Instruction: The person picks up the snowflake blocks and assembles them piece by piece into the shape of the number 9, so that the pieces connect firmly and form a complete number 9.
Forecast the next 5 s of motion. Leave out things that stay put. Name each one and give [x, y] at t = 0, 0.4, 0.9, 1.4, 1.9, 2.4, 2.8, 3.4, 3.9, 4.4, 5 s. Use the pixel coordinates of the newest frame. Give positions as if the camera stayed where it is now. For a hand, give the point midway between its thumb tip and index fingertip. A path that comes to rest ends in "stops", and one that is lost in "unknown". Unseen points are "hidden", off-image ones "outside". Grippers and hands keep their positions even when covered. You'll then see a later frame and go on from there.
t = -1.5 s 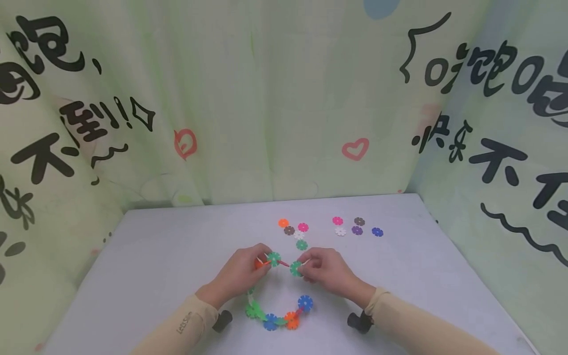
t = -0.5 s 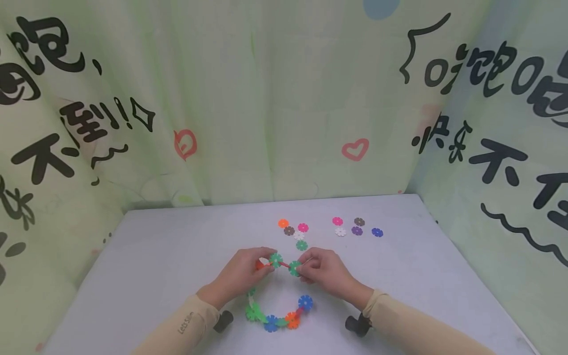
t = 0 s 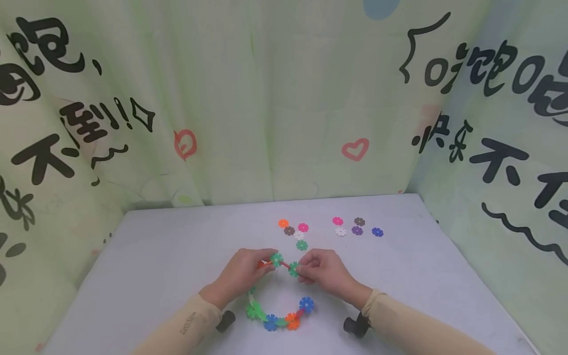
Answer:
green snowflake block: [302, 245] [302, 245] [302, 245] [302, 245] [302, 246] [303, 247] [297, 258] [293, 261] stops
right hand: [305, 266] [306, 265] [306, 260] [313, 243] [309, 247] [311, 246] [307, 258] [304, 263] [302, 263] [300, 262] [297, 262]

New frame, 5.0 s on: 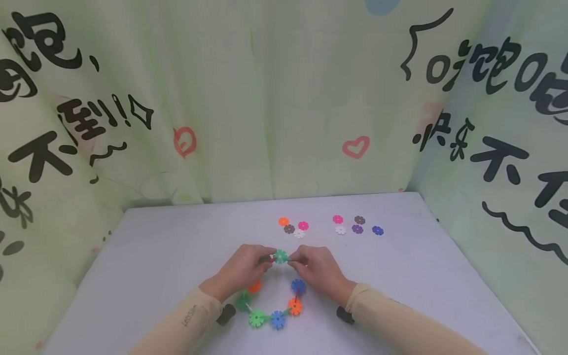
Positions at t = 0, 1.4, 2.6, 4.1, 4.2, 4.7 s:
left hand: [283, 258] [269, 263] [255, 292] [265, 279] [265, 279] [266, 273]
right hand: [296, 261] [283, 252] [274, 261] [277, 263] stops

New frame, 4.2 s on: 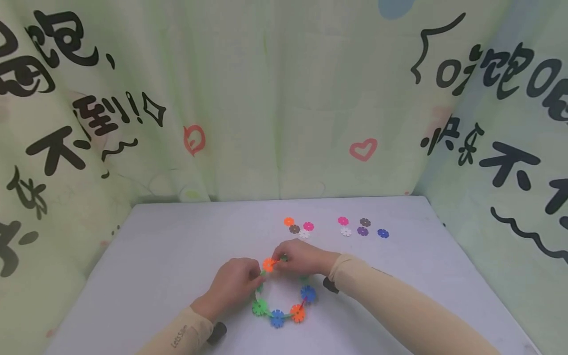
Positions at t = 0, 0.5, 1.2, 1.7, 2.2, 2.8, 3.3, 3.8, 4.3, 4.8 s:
multicolored snowflake block ring: [284, 292] [282, 292] [280, 294] [276, 293] [272, 291] [270, 291] [270, 289] [272, 290] stops
green snowflake block: hidden hidden hidden [295, 276] [291, 271] [285, 269] [283, 266] stops
left hand: [270, 278] [271, 272] [272, 267] [268, 268] [273, 262] [274, 261] [282, 261] stops
right hand: [283, 264] [283, 265] [299, 258] [307, 290] [305, 278] [302, 276] [301, 270] stops

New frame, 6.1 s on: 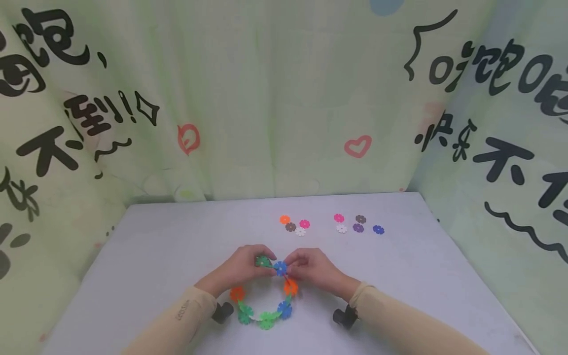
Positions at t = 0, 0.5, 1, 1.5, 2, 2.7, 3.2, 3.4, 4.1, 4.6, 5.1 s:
dark blue snowflake block: [378, 230] [378, 230] [378, 230] [378, 230] [378, 230] [378, 235] [361, 237] [332, 244] [285, 264] stops
right hand: [293, 266] [310, 256] [335, 242] [366, 234] [385, 228] [386, 234] [367, 236] [341, 243] [297, 265] stops

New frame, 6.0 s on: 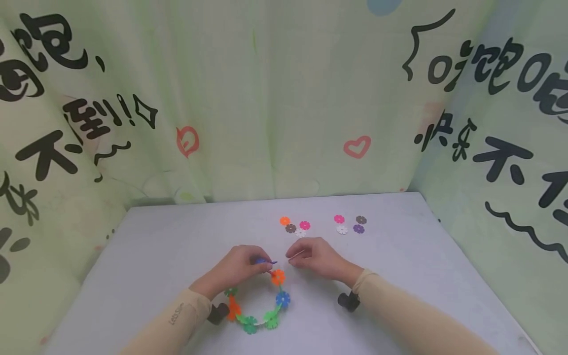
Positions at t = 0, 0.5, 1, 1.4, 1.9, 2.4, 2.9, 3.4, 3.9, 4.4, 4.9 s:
purple snowflake block: [359, 229] [359, 229] [359, 229] [358, 231] [353, 236] [291, 258] [282, 260] [279, 261] [275, 261] stops
right hand: [298, 257] [335, 238] [362, 226] [365, 231] [360, 233] [300, 254] [291, 257] [289, 258] [287, 258] [305, 249] [353, 231]

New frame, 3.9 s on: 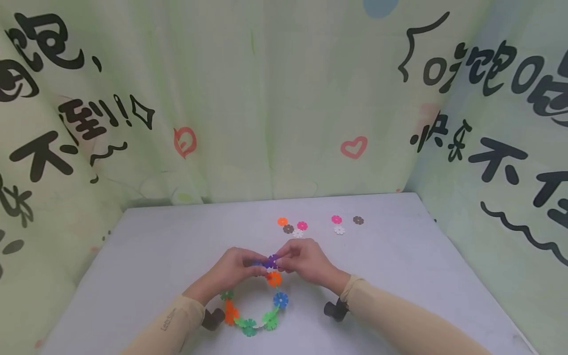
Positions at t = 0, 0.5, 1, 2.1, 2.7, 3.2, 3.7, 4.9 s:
white snowflake block: [339, 230] [339, 230] [339, 230] [313, 243] [286, 248] [285, 252] [290, 251] [285, 258]
right hand: [284, 259] [303, 250] [351, 232] [322, 238] [294, 244] [292, 249] [297, 249] [293, 257]

